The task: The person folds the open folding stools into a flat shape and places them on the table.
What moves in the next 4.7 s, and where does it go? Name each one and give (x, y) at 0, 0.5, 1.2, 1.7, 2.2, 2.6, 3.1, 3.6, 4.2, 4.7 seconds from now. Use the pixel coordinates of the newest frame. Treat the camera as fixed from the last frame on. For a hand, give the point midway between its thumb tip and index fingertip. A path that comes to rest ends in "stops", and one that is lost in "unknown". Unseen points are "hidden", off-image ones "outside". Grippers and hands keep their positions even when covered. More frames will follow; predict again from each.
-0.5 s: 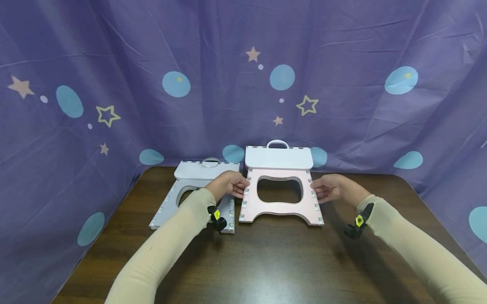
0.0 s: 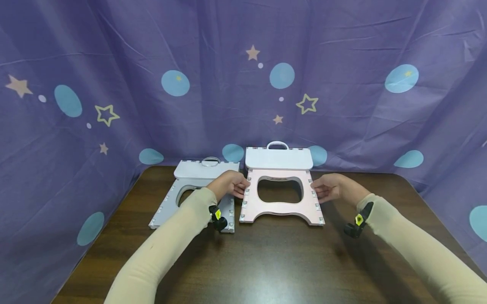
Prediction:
pink and white folding stool: (280, 181) (281, 182) (281, 183) (280, 184) (280, 186) (280, 187) (281, 189) stops
right hand: (305, 186) (305, 187) (305, 189) (304, 190) (304, 191) (304, 192) (305, 194) stops

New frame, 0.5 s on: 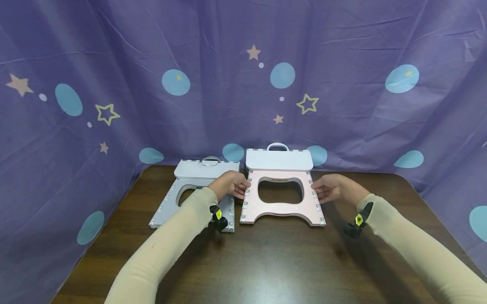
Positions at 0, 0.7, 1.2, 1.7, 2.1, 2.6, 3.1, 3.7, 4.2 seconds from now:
pink and white folding stool: (281, 182) (281, 183) (280, 184) (281, 186) (281, 187) (281, 189) stops

